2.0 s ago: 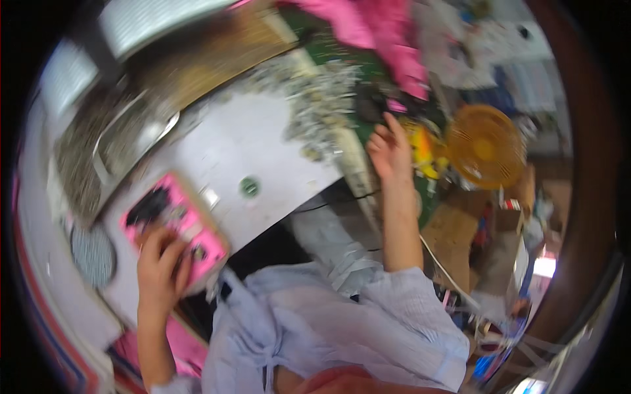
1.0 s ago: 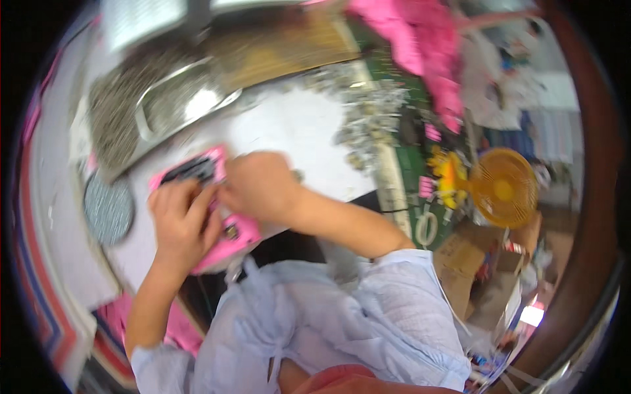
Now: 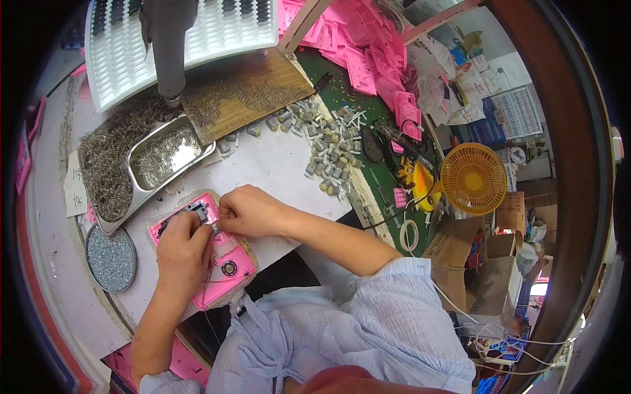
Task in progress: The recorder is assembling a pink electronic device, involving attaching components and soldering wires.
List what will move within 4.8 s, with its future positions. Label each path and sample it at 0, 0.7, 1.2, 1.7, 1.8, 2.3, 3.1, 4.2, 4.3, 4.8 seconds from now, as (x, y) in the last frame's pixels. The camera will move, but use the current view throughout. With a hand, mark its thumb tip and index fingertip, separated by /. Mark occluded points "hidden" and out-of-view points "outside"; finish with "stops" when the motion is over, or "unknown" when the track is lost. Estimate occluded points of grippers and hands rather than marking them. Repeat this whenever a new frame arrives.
pink plastic back cover: hidden (358, 60) (406, 62) (155, 194) (133, 213) (203, 244) (202, 248) stops
left hand: (209, 241)/(209, 230) (201, 233)/(201, 212) (202, 224)/(201, 199) (138, 227)/(128, 193) (109, 230)/(105, 206) (195, 266)/(157, 233) (196, 270)/(161, 240) (114, 267)/(111, 268) (111, 266)/(109, 266) (113, 258)/(112, 271)
right hand: (222, 225)/(229, 221) (353, 77)/(360, 69) (412, 65)/(415, 55) (212, 144)/(190, 91) (211, 149)/(205, 88) (242, 250)/(232, 215) (247, 260)/(231, 231) (239, 262)/(227, 234) (237, 264)/(216, 240) (226, 291)/(187, 287)

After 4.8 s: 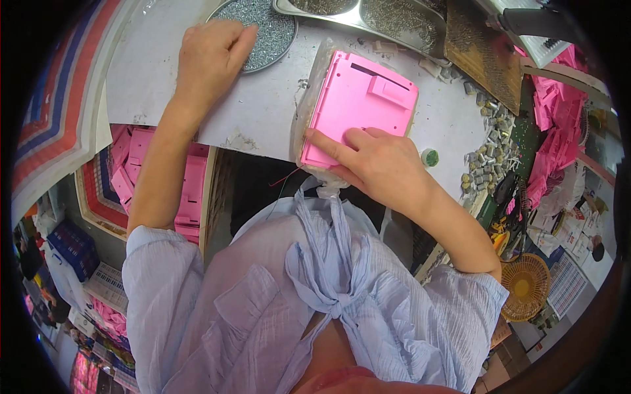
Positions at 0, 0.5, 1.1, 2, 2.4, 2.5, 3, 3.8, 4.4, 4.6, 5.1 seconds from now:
left hand: (254, 34)/(236, 45) (349, 130)/(346, 124) (366, 151)/(365, 149) (324, 76)/(309, 84) (344, 71)/(327, 70) (345, 77)/(326, 74) (209, 50)/(207, 45) (201, 53)/(200, 44) (367, 131)/(377, 125) (364, 147)/(381, 144) (351, 146)/(370, 140)
right hand: (339, 172)/(311, 133) (487, 108)/(477, 85) (379, 152)/(382, 133) (391, 134)/(396, 132) (392, 135)/(399, 125) (400, 131)/(408, 119) (212, 50)/(217, 47) (276, 43)/(280, 34) (400, 90)/(399, 84) (414, 92)/(415, 80) (436, 106)/(439, 92)

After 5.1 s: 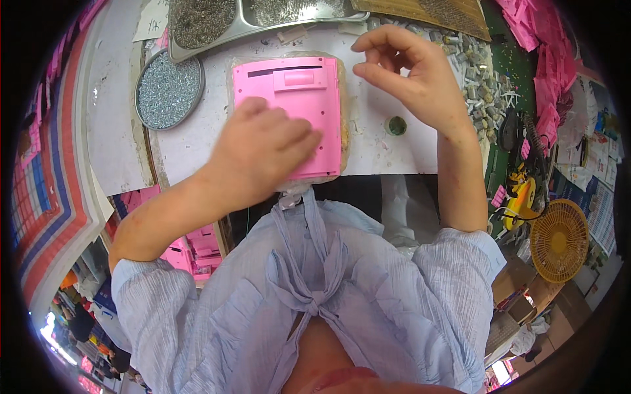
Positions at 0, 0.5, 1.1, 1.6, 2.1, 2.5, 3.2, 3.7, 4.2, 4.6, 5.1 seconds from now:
gray electric screwdriver: hidden hidden (502, 205) (462, 222) (477, 219) (486, 249) (460, 236) (473, 242) (450, 147) (471, 33) outside
left hand: (287, 145)/(303, 133) (160, 93)/(157, 92) (282, 156)/(273, 151) (295, 162)/(287, 155) (302, 165)/(299, 157) (312, 164)/(306, 160) (283, 140)/(270, 135) (287, 145)/(280, 137) (289, 148)/(282, 140) (288, 150)/(280, 145) (289, 151)/(281, 145)

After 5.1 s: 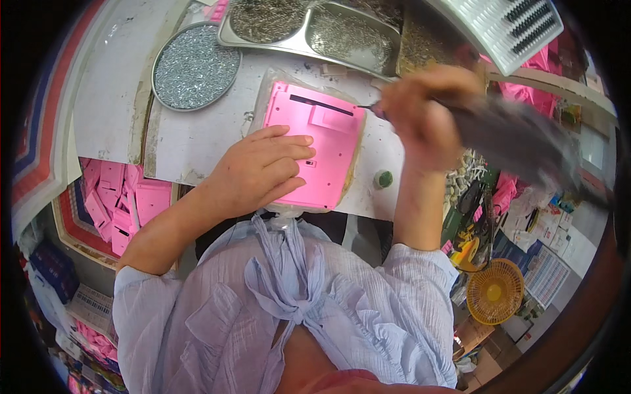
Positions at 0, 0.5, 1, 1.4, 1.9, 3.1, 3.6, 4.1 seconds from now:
gray electric screwdriver: (498, 136) (461, 202) (430, 67) (440, 91) (439, 93) (367, 257) (356, 222) (361, 248)
left hand: (298, 178)/(294, 171) (283, 162)/(285, 150) (203, 74)/(198, 68) (207, 66)/(198, 70) (210, 81)/(207, 78) (249, 185)/(243, 181) (244, 168)/(232, 166) (256, 180)/(252, 173)
right hand: (433, 110)/(426, 99) (404, 241)/(378, 177) (323, 48)/(321, 39) (308, 70)/(328, 69) (314, 83)/(310, 58) (248, 275)/(252, 200) (233, 196)/(254, 182) (256, 257)/(264, 208)

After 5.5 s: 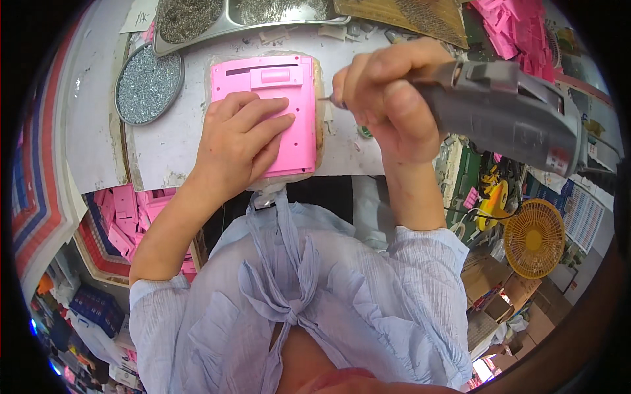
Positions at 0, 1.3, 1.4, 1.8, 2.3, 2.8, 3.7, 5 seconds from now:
gray electric screwdriver: (483, 110) (525, 62) (517, 56) outside stops
pink device housing with circuit board: hidden hidden hidden hidden hidden (43, 105) (262, 117) (269, 115)
left hand: (273, 138)/(287, 119) (114, 187)/(114, 179) (58, 135)/(60, 138) unknown
right hand: (388, 101)/(369, 70) (492, 26)/(477, 5) (486, 24)/outside (516, 76)/(531, 57) (483, 49)/(495, 32) (141, 72)/(137, 39) (308, 90)/(327, 97) (245, 190)/(241, 175)

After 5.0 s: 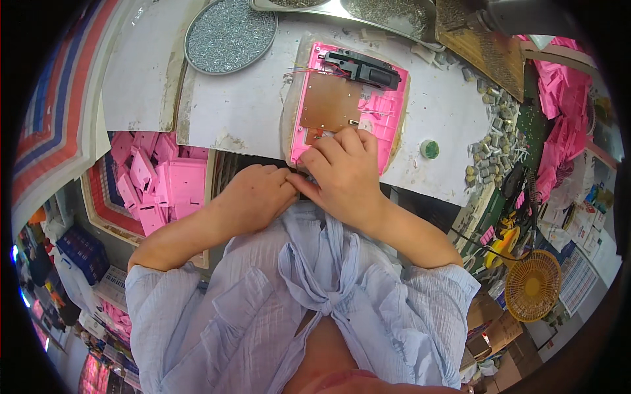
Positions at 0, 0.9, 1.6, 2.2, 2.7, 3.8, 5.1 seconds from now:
small white plastic piece: hidden hidden hidden hidden hidden (468, 130) (391, 197)
left hand: (288, 202)/(285, 194) (301, 171)/(304, 160) (296, 172)/(295, 161) (290, 167)/(294, 155) (290, 167)/(294, 155) (404, 17)/(405, 11) (370, 193)/(370, 194)

